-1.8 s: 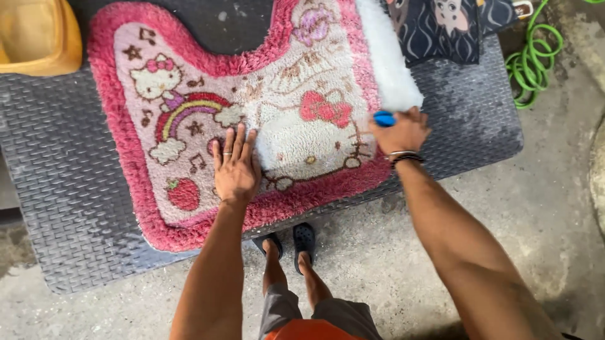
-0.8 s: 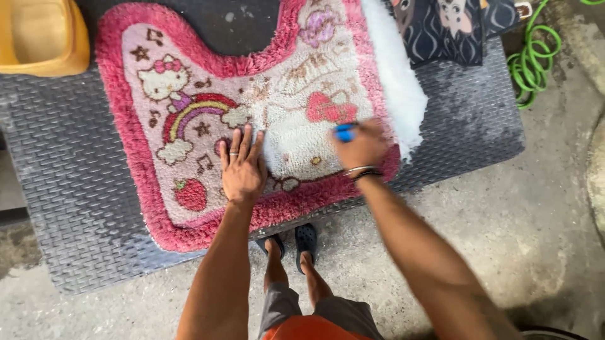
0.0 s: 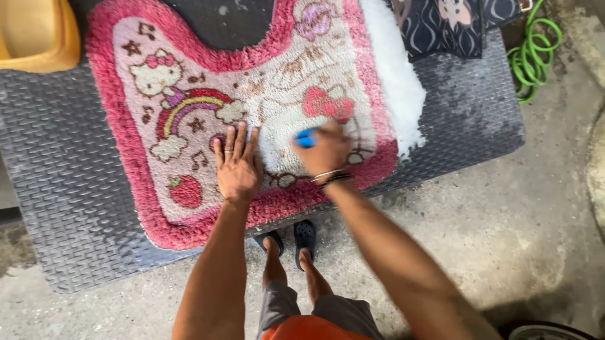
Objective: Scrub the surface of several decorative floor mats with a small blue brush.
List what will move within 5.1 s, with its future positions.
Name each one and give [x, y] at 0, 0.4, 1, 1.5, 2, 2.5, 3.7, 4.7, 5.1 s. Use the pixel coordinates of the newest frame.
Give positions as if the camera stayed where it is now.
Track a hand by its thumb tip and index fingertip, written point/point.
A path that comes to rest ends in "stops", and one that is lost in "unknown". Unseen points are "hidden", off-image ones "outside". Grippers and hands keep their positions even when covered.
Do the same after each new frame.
small blue scrub brush: [307, 138] [359, 130] [291, 163] [327, 151] [385, 134] [306, 180] [327, 171] [296, 184] [355, 147]
left hand: [260, 151]/[257, 128] [260, 149]/[257, 127] [268, 161]/[262, 135] [265, 158]/[262, 136] [269, 158]/[263, 134] [271, 159]/[267, 137] [272, 173]/[262, 148] stops
right hand: [296, 140]/[309, 141] [337, 139]/[352, 136] [280, 166]/[299, 160] [319, 149]/[329, 153] [362, 137]/[379, 138] [295, 192]/[311, 181] [312, 173]/[329, 173] [284, 190]/[302, 182] [342, 148]/[362, 151]

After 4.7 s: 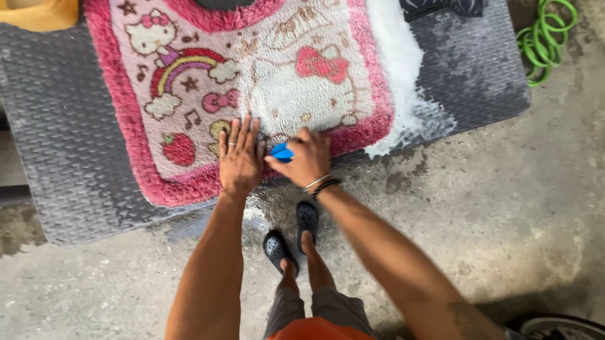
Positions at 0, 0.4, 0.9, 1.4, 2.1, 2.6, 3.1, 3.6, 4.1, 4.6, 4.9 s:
small blue scrub brush: [283, 152] [346, 119] [306, 150] [291, 146] [299, 141] [370, 128] [263, 149] [343, 111] [357, 114] [284, 156] [401, 117]
left hand: [260, 141]/[253, 115] [257, 139]/[251, 115] [253, 141]/[254, 117] [251, 142]/[258, 117] [248, 140]/[251, 118] [256, 144]/[251, 117] [252, 147]/[244, 119] [250, 144]/[247, 119] [244, 144]/[241, 123] [257, 144]/[250, 119] [265, 145]/[246, 115]
right hand: [269, 157]/[289, 150] [333, 119]/[354, 123] [291, 161]/[309, 154] [281, 150]/[296, 150] [290, 143]/[308, 144] [345, 135]/[365, 132] [254, 151]/[276, 145] [326, 117]/[344, 116] [334, 122]/[346, 124] [277, 162]/[297, 156] [377, 114]/[401, 120]

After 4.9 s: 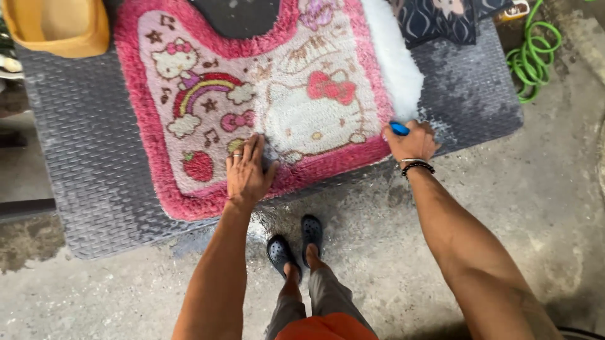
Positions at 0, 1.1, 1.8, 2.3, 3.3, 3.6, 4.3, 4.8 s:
small blue scrub brush: [400, 129] [266, 140] [281, 153] [385, 141] [283, 147] [325, 122] [287, 117] [281, 127]
left hand: [277, 157]/[259, 131] [261, 128]/[252, 106] [262, 125]/[253, 105] [261, 150]/[243, 125] [256, 139]/[249, 118] [259, 125]/[242, 113] [246, 108]/[236, 95] [248, 115]/[240, 96]
right hand: [378, 128]/[400, 132] [259, 146]/[278, 140] [269, 155]/[289, 154] [359, 142]/[382, 147] [273, 149]/[289, 149] [308, 132]/[322, 130] [279, 122]/[291, 116] [275, 129]/[287, 127]

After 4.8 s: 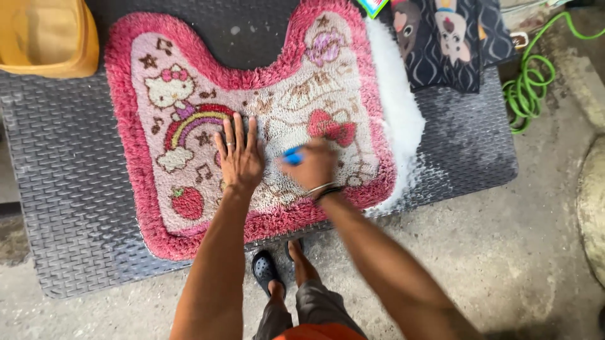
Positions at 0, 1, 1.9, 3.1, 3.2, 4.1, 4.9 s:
small blue scrub brush: [294, 156] [314, 177] [375, 170] [281, 194] [303, 185] [379, 132] [385, 118]
left hand: [259, 142]/[251, 120] [270, 175]/[262, 152] [270, 174]/[262, 151] [263, 170]/[254, 151] [265, 170]/[257, 147] [258, 150]/[255, 134] [259, 143]/[254, 123]
right hand: [287, 158]/[299, 156] [298, 191]/[314, 182] [348, 181]/[365, 178] [273, 200]/[293, 194] [294, 192]/[310, 187] [352, 137]/[363, 136] [359, 123]/[379, 125]

